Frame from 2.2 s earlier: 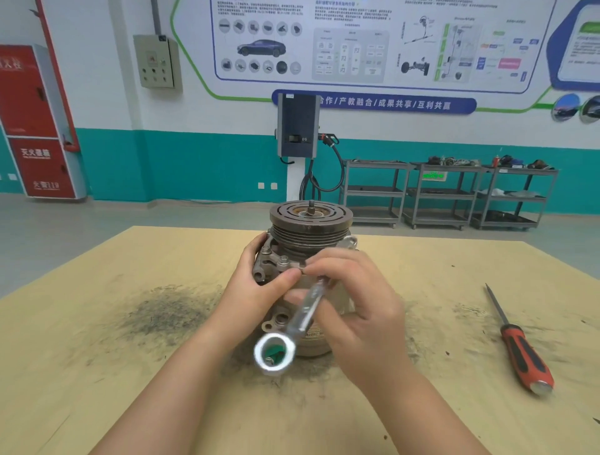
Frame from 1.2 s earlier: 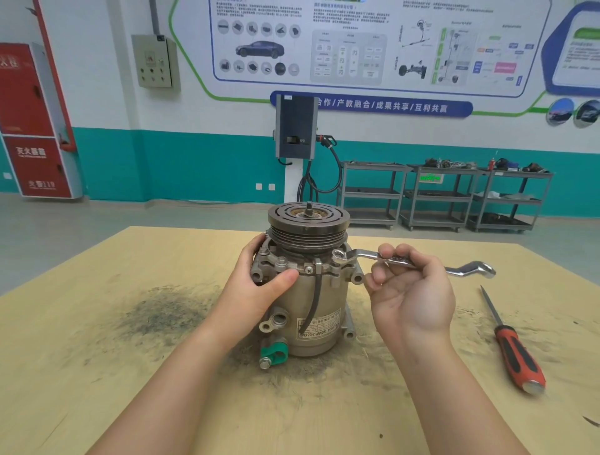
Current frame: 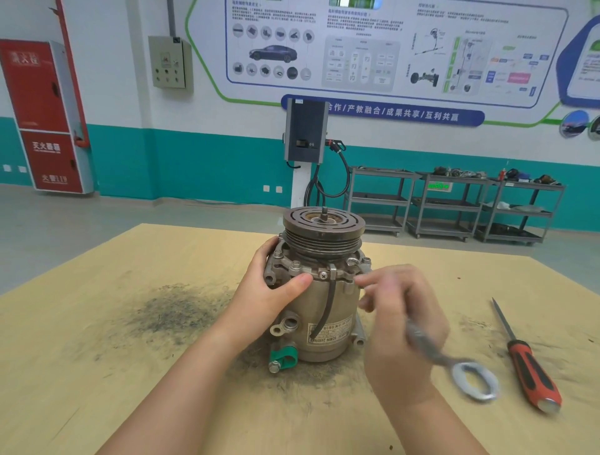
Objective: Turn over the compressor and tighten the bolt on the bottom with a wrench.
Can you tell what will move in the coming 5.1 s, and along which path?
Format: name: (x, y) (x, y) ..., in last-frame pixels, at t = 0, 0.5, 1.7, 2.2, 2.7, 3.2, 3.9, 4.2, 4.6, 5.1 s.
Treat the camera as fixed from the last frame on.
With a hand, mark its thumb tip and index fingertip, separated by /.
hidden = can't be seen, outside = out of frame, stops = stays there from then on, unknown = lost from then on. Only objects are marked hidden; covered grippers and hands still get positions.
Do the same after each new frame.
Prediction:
silver offset ring wrench: (405, 324) (436, 287) (319, 308) (463, 272) (438, 265) (337, 316) (445, 267) (433, 269) (373, 321) (435, 286)
right hand: (387, 273)/(361, 290) (403, 253)/(377, 260) (310, 292)/(309, 285) (439, 249)/(432, 242) (420, 259)/(420, 250) (315, 292)/(315, 288) (432, 254)/(411, 259) (422, 260)/(418, 262) (347, 283)/(346, 291) (409, 258)/(381, 257)

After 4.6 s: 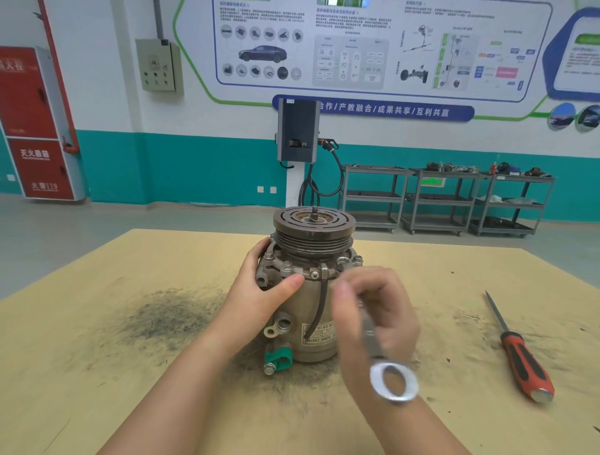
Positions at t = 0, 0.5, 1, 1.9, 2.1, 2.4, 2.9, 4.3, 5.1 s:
silver offset ring wrench: (364, 319) (424, 282) (436, 264) (303, 310) (411, 301) (440, 275) (426, 266) (438, 270) (314, 316)
right hand: (337, 282)/(336, 290) (398, 254)/(370, 255) (415, 255)/(403, 260) (297, 292)/(293, 287) (376, 266)/(358, 272) (408, 264)/(397, 262) (407, 260)/(405, 255) (407, 257)/(408, 250) (308, 300)/(299, 290)

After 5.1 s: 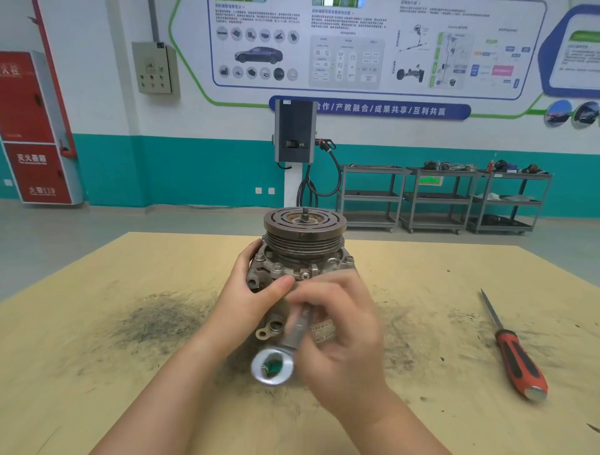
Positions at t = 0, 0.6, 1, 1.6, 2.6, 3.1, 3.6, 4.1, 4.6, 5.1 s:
silver offset ring wrench: (303, 317) (428, 266) (428, 268) (392, 319) (407, 317) (411, 283) (426, 260) (388, 323) (391, 278) (424, 262)
right hand: (297, 302)/(287, 291) (418, 258)/(432, 247) (406, 260)/(417, 253) (375, 265)/(385, 256) (402, 263)/(379, 278) (376, 254)/(363, 252) (428, 250)/(419, 251) (369, 275)/(352, 290) (364, 256)/(348, 251) (419, 250)/(410, 250)

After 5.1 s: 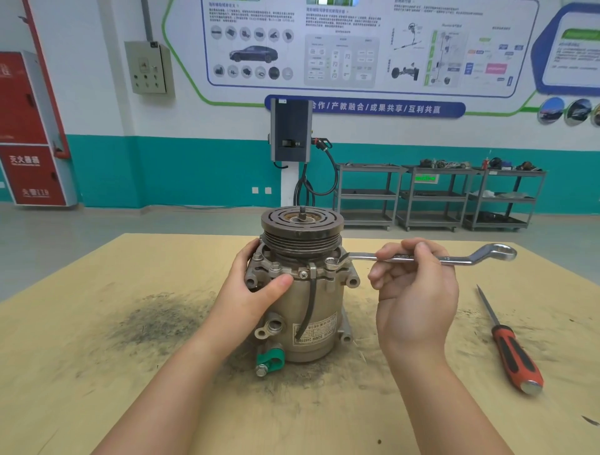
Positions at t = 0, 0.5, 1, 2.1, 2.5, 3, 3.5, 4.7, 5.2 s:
silver offset ring wrench: (420, 259) (408, 313) (392, 282) (341, 318) (419, 272) (423, 261) (333, 320) (395, 324) (419, 268)
right hand: (416, 248)/(406, 247) (386, 261)/(363, 279) (362, 250)/(341, 252) (314, 278)/(312, 293) (395, 245)/(370, 248) (404, 244)/(387, 258) (307, 283)/(302, 298) (373, 266)/(375, 269) (390, 246)/(383, 240)

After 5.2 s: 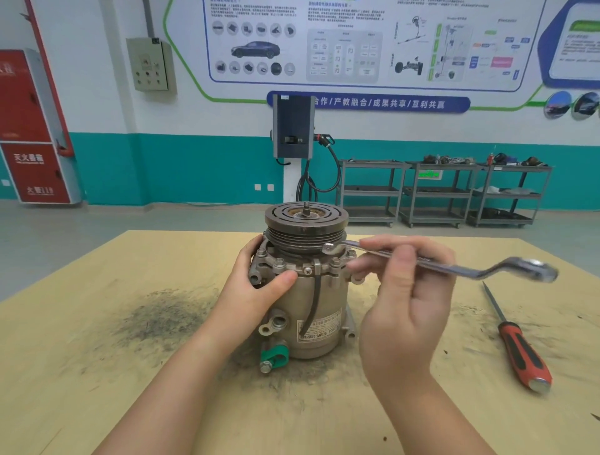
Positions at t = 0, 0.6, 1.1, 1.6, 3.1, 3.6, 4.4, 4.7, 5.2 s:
silver offset ring wrench: (427, 264) (436, 260) (399, 318) (445, 268) (379, 320) (426, 264) (427, 281) (325, 312) (428, 257)
right hand: (398, 242)/(391, 235) (415, 252)/(416, 243) (372, 266)/(372, 267) (428, 244)/(409, 241) (359, 268)/(341, 273) (399, 238)/(374, 239) (411, 253)/(398, 258) (305, 281)/(303, 289) (405, 242)/(378, 248)

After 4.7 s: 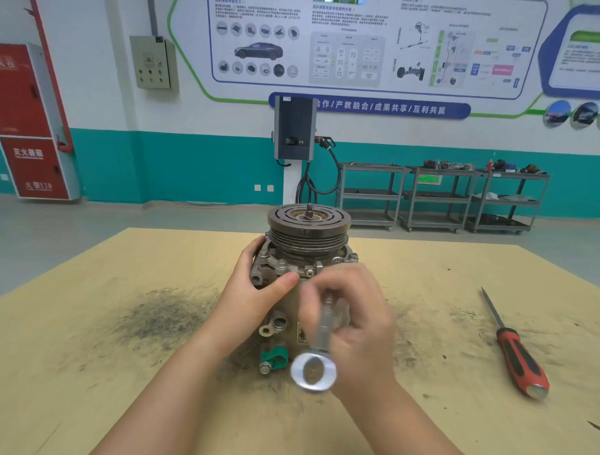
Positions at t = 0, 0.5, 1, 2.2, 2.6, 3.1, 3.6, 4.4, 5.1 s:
silver offset ring wrench: (326, 314) (430, 262) (419, 261) (344, 318) (434, 270) (430, 257) (399, 318) (434, 260) (323, 315)
right hand: (307, 283)/(305, 291) (407, 247)/(381, 251) (403, 247)/(396, 256) (319, 280)/(316, 289) (415, 246)/(381, 249) (409, 245)/(391, 251) (369, 265)/(352, 284) (414, 243)/(417, 233) (300, 283)/(303, 282)

